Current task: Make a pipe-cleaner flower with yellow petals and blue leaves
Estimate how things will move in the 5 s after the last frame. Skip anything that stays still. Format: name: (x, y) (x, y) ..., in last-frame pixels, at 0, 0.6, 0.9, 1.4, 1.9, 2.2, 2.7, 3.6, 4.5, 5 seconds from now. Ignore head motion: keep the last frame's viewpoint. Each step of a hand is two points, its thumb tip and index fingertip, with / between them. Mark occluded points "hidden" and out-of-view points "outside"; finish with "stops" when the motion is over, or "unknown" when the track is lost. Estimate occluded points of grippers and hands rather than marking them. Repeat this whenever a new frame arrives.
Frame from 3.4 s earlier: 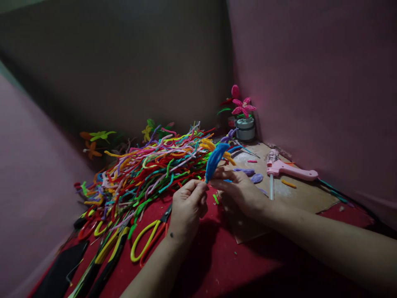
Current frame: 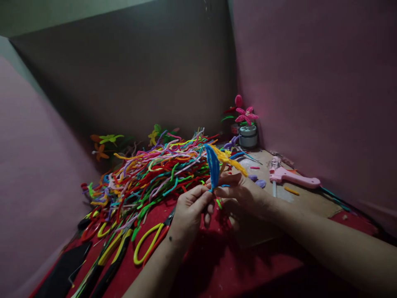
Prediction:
yellow pipe-cleaner flower with blue leaf: (218, 166) (221, 168) (220, 166) (216, 166) (222, 166) (221, 166) (222, 164) (219, 165) (226, 166) (222, 163)
left hand: (213, 193)/(212, 202) (214, 195)/(215, 194) (215, 195)/(215, 202) (215, 195)/(217, 201) (219, 195)/(221, 203) (214, 193)/(215, 202) (216, 195)/(217, 198) (217, 195)/(218, 202) stops

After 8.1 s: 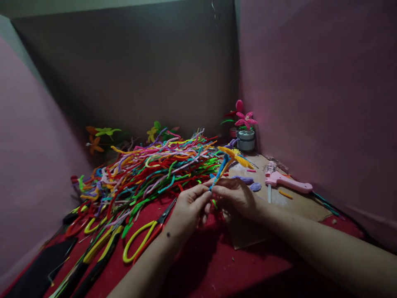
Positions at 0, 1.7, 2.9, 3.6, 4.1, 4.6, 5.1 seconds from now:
left hand: (213, 194)/(213, 203) (213, 195)/(213, 192) (217, 194)/(217, 202) (214, 194)/(213, 202) (214, 199)/(212, 203) (213, 203)/(208, 205) (211, 193)/(211, 203)
right hand: (212, 190)/(205, 192) (216, 187)/(214, 193) (214, 189)/(205, 189) (214, 187)/(207, 190) (214, 189)/(209, 195) (213, 192)/(208, 198) (214, 188)/(209, 194)

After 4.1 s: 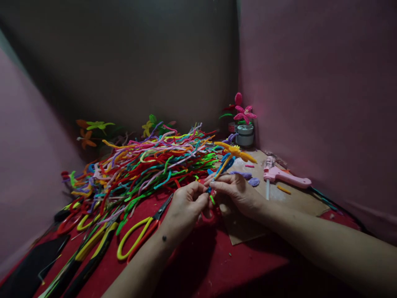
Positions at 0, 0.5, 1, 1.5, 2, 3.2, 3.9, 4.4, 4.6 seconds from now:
yellow pipe-cleaner flower with blue leaf: (227, 162) (225, 163) (227, 163) (227, 163) (227, 162) (223, 157) (218, 155) (206, 169) (207, 173)
left hand: (211, 195)/(210, 198) (210, 199)/(204, 201) (208, 189)/(208, 198) (207, 196)/(211, 195) (213, 194)/(211, 198) (211, 195)/(212, 200) (207, 185)/(204, 186) (210, 189)/(206, 178) (210, 189)/(208, 190)
right hand: (211, 184)/(206, 190) (211, 188)/(205, 193) (211, 184)/(206, 190) (210, 184)/(208, 190) (211, 184)/(208, 191) (211, 183)/(205, 185) (212, 185)/(204, 187) (205, 211)/(201, 212) (205, 211)/(201, 212)

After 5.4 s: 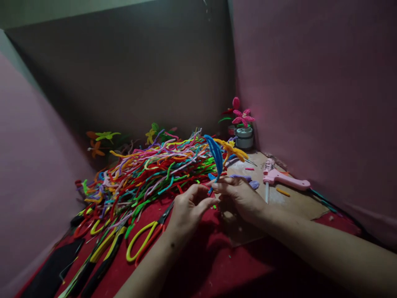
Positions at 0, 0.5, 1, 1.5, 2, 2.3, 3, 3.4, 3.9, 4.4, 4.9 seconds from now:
yellow pipe-cleaner flower with blue leaf: (221, 160) (217, 161) (211, 160) (216, 162) (220, 164) (220, 165) (212, 162) (201, 176) (206, 175) (198, 181) (194, 182)
left hand: (214, 198)/(210, 193) (207, 193)/(207, 197) (206, 188)/(203, 196) (208, 192)/(206, 198) (208, 194)/(210, 203) (211, 198)/(211, 198) (205, 187)/(205, 193) (209, 198)/(205, 203) (209, 203)/(211, 204) (207, 206)/(208, 211) (210, 206)/(205, 213)
right hand: (213, 185)/(211, 188) (206, 184)/(205, 192) (207, 185)/(198, 185) (209, 191)/(202, 186) (210, 193)/(208, 190) (208, 191)/(209, 193) (209, 191)/(207, 198) (202, 208)/(203, 211) (203, 211)/(202, 214) (205, 222)/(197, 223) (204, 226)/(203, 227)

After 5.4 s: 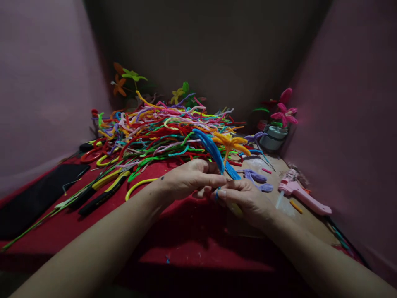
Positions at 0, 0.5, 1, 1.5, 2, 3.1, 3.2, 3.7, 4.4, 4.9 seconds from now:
yellow pipe-cleaner flower with blue leaf: (222, 156) (227, 155) (218, 155) (221, 156) (222, 155) (211, 154) (212, 153) (218, 163) (221, 151) (220, 155)
left hand: (227, 184)/(221, 189) (230, 185)/(230, 185) (224, 186)/(218, 194) (228, 184)/(216, 188) (229, 186)/(224, 189) (226, 186)/(222, 193) (228, 184)/(221, 191) (222, 199)/(216, 201) (228, 184)/(224, 192) (224, 187)/(213, 194)
right hand: (218, 194)/(219, 202) (218, 194)/(216, 203) (215, 203)/(211, 211) (215, 197)/(212, 204) (215, 196)/(210, 204) (219, 193)/(209, 199) (218, 190)/(210, 197) (216, 214)/(212, 227) (216, 196)/(211, 205) (215, 207)/(211, 213)

